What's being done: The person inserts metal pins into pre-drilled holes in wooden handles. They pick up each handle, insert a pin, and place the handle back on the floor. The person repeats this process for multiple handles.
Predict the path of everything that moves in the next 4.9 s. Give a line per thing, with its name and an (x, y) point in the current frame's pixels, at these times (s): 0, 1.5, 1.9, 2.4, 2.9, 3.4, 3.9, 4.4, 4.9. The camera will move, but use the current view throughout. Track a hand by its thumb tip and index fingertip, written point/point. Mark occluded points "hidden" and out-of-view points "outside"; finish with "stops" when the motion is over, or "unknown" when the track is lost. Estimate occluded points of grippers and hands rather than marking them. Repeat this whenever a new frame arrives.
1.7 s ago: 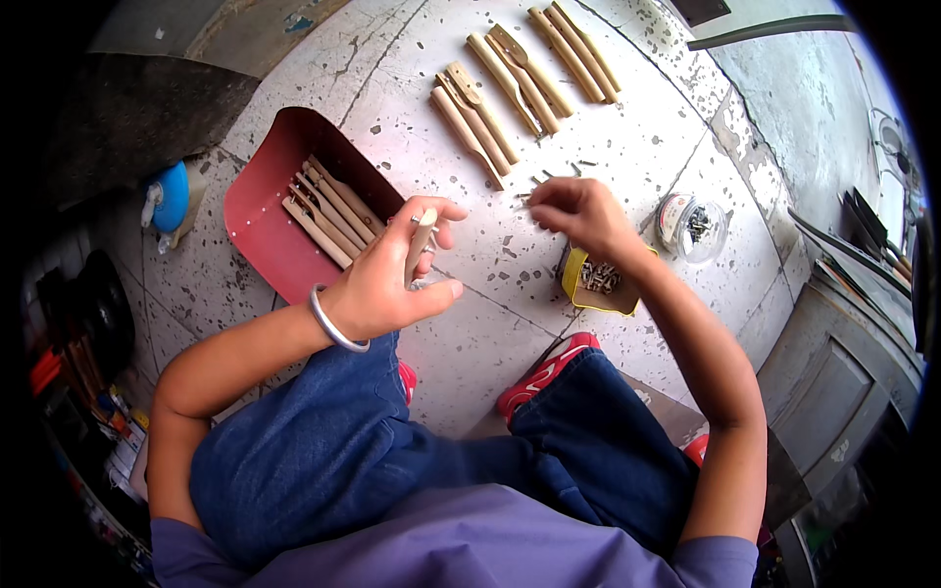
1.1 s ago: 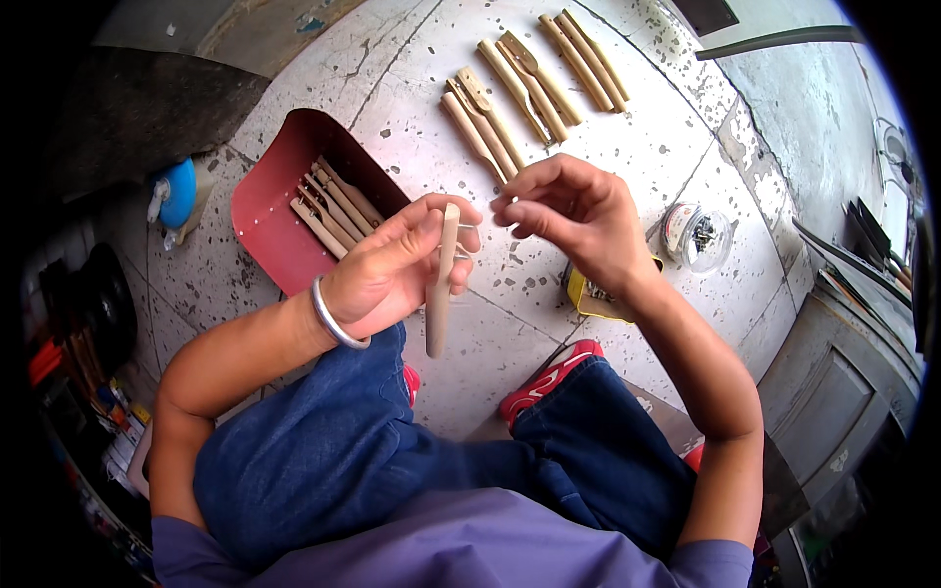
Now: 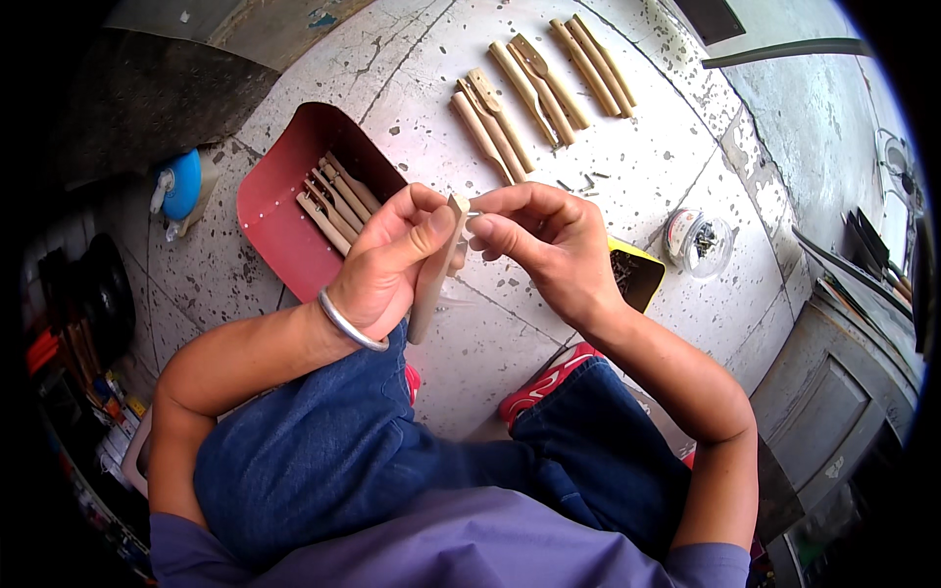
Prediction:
wooden handle with drilled holes: (437, 268) (431, 267) (429, 268) (429, 272) (427, 277) stops
right hand: (483, 219)/(476, 212) (484, 228)/(470, 218) (489, 226)/(475, 222) (480, 241)/(484, 217) (478, 239)/(483, 225) (473, 246)/(477, 229) (479, 230)/(485, 221) (472, 240)/(477, 229) (469, 241)/(477, 226)

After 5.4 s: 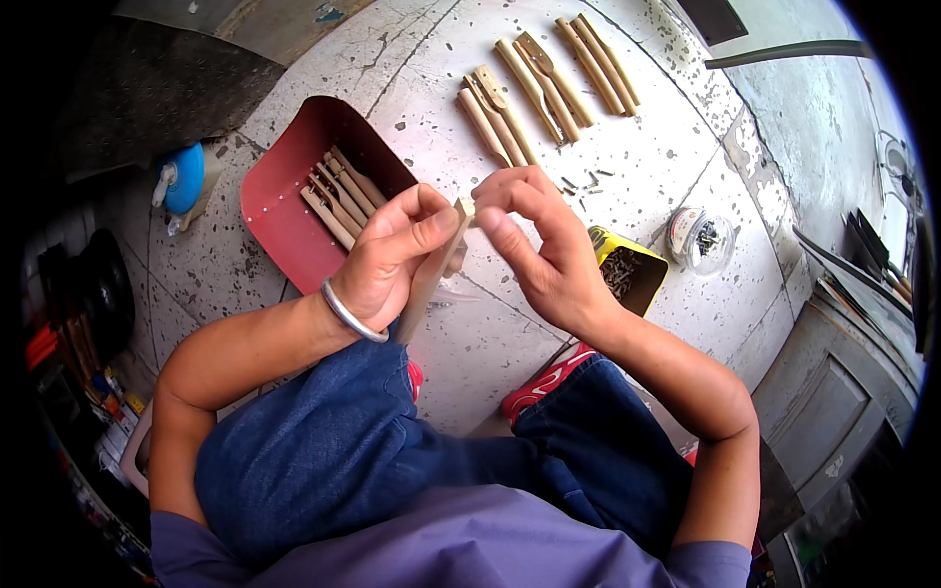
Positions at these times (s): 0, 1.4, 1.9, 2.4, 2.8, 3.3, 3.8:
wooden handle with drilled holes: (434, 269) (364, 214) (450, 192) stops
pale wooden handle with drilled holes: (531, 91) (531, 91) (531, 91) (531, 91) (554, 87) (589, 106) (622, 169)
left hand: (442, 209)/(444, 212) (334, 166)/(344, 164) (367, 160)/(374, 144) (479, 174)/(487, 164) (546, 130)/(561, 128) (620, 111)/(631, 100) (653, 119)/(642, 118)
right hand: (479, 230)/(484, 218) (531, 207)/(527, 199) unknown

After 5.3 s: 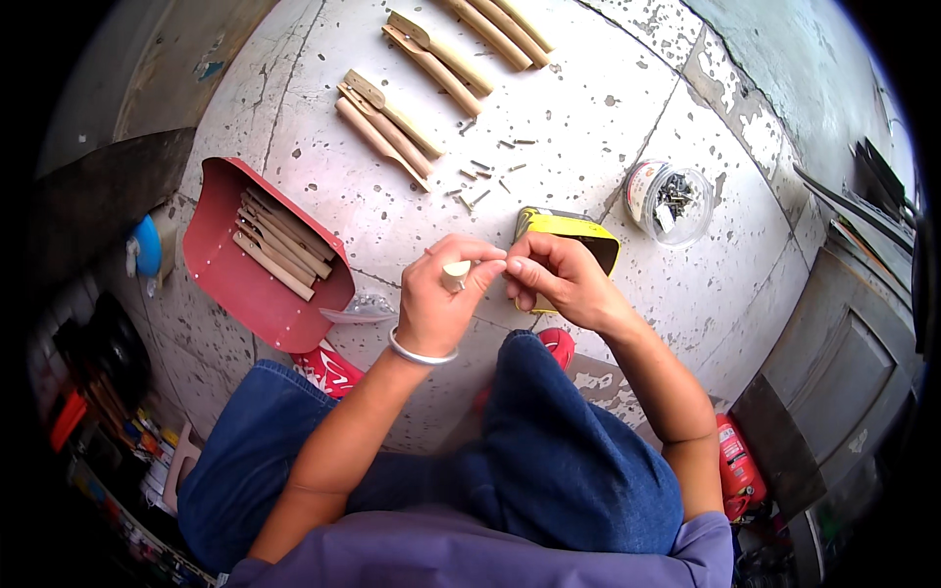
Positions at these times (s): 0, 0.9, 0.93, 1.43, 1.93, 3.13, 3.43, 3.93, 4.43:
pale wooden handle with drilled holes: (454, 278) (447, 285) (447, 285) (446, 284) (452, 284) (455, 294) (457, 297) (438, 265) (502, 293)
thin metal pin: hidden (501, 259) (501, 260) (498, 257) (500, 256) (496, 253) (510, 258) (506, 261) (528, 237)
left hand: (496, 264)/(489, 256) (491, 265)/(485, 253) (490, 264)/(484, 254) (488, 259)/(485, 248) (493, 257)/(487, 255) (483, 245)/(481, 246) (471, 238)/(474, 241) (457, 227)/(442, 206) (473, 226)/(519, 204)
right hand: (513, 256)/(512, 277) (510, 268)/(510, 266) (509, 272)/(510, 267) (502, 260)/(506, 256) (512, 262)/(517, 253) (503, 257)/(504, 252) (516, 255)/(516, 249) (516, 264)/(510, 254) (544, 237)/(540, 226)

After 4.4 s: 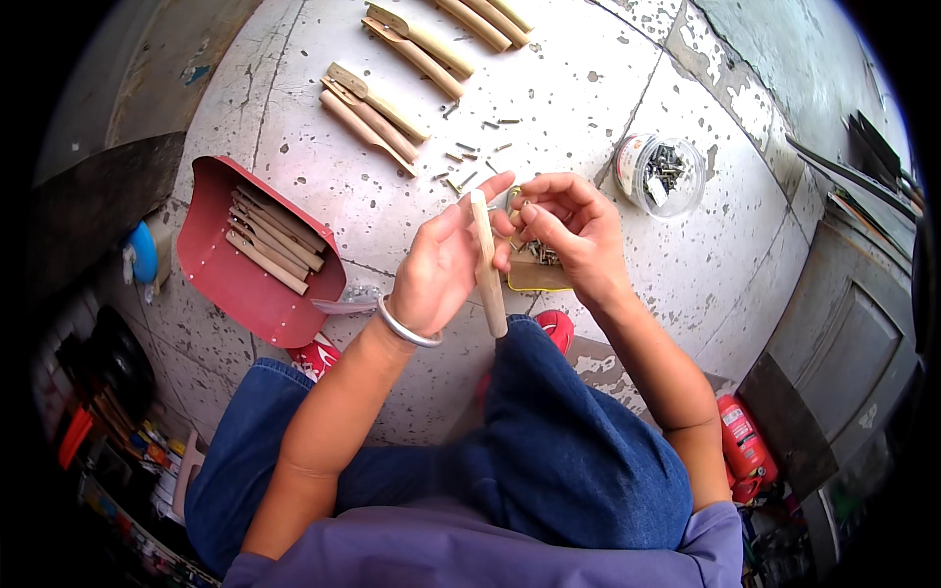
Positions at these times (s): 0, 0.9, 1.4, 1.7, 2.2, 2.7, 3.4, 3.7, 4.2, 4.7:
pale wooden handle with drilled holes: (488, 265) (486, 275) (494, 277) (494, 278) (492, 277) (491, 276) (497, 279) stops
left hand: (456, 200)/(504, 179) (477, 213)/(490, 201) (483, 216)/(500, 205) (484, 216)/(507, 213) (482, 218)/(507, 221) (487, 217)/(494, 231) (490, 217)/(500, 233) (493, 221)/(513, 229) stops
right hand: (531, 210)/(526, 199) (519, 223)/(516, 216) (525, 227)/(511, 212) (525, 225)/(513, 213) (526, 223)/(520, 216) (523, 225)/(523, 216) (521, 220)/(521, 235) (524, 218)/(527, 234) stops

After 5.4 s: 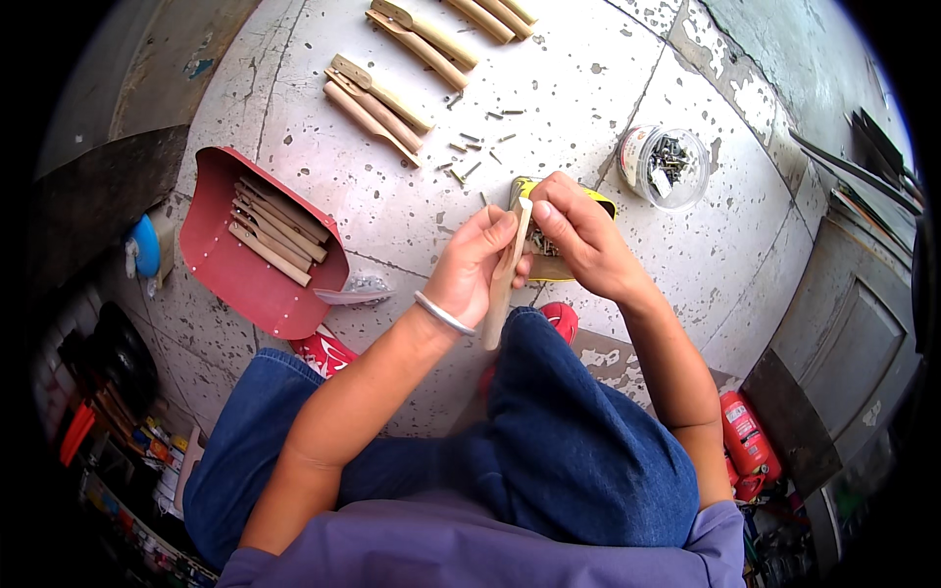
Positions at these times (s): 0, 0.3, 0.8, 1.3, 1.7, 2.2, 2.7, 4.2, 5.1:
pale wooden handle with drilled holes: (506, 273) (505, 270) (501, 268) (486, 256) (498, 251) (505, 256) (516, 244) (543, 241) (546, 242)
thin metal pin: hidden hidden hidden (481, 182) (492, 177) (503, 185) (527, 156) (556, 172) hidden
left hand: (502, 214)/(519, 220) (507, 208)/(509, 225) (490, 209)/(509, 216) (477, 207)/(497, 193) (499, 213)/(509, 187) (496, 206)/(515, 191) (529, 193)/(541, 190) (557, 192)/(572, 193) (560, 197)/(574, 197)
right hand: (536, 214)/(538, 213) (533, 213)/(535, 218) (529, 207)/(529, 206) (508, 140)/(505, 132) (515, 208)/(512, 191) (520, 222)/(515, 204) (678, 169)/(678, 154) (653, 151)/(657, 153) (661, 152)/(655, 150)

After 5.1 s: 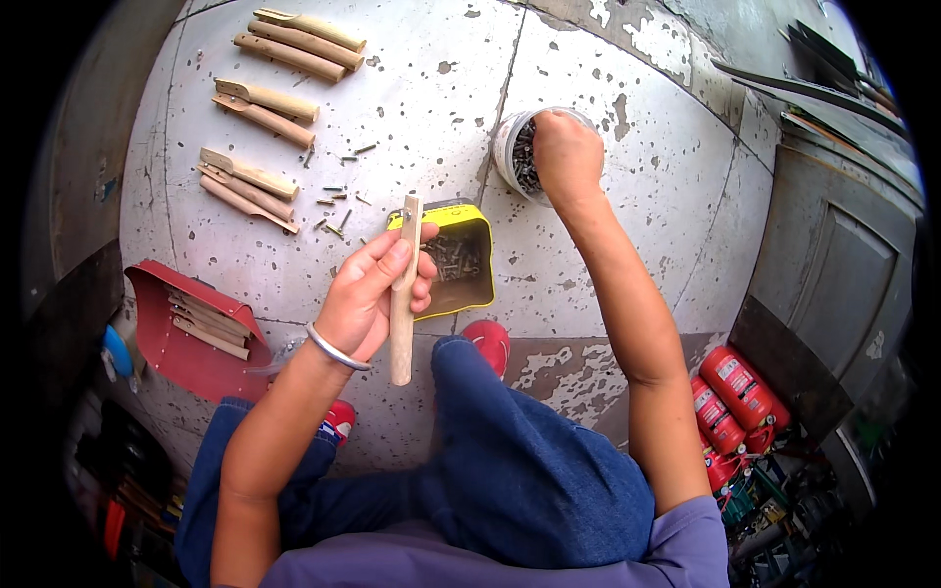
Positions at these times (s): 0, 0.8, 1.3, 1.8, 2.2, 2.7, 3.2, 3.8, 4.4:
pale wooden handle with drilled holes: (404, 290) (422, 301) (430, 302) (424, 290) (422, 285) (422, 286) (419, 282) (407, 278) (301, 230)
left hand: (403, 241)/(432, 228) (421, 256)/(445, 240) (412, 254)/(439, 241) (415, 241)/(434, 251) (413, 246)/(421, 255) (406, 249)/(412, 259) (406, 248)/(412, 260) (386, 232)/(406, 241) (266, 192)/(283, 195)
right hand: (552, 132)/(545, 132) (535, 124)/(543, 127) (467, 258)/(469, 238) (464, 267)/(468, 251) (461, 257)/(464, 246) (452, 254)/(450, 250) (446, 262)/(451, 247) (465, 235)/(462, 233) (470, 234)/(466, 208)

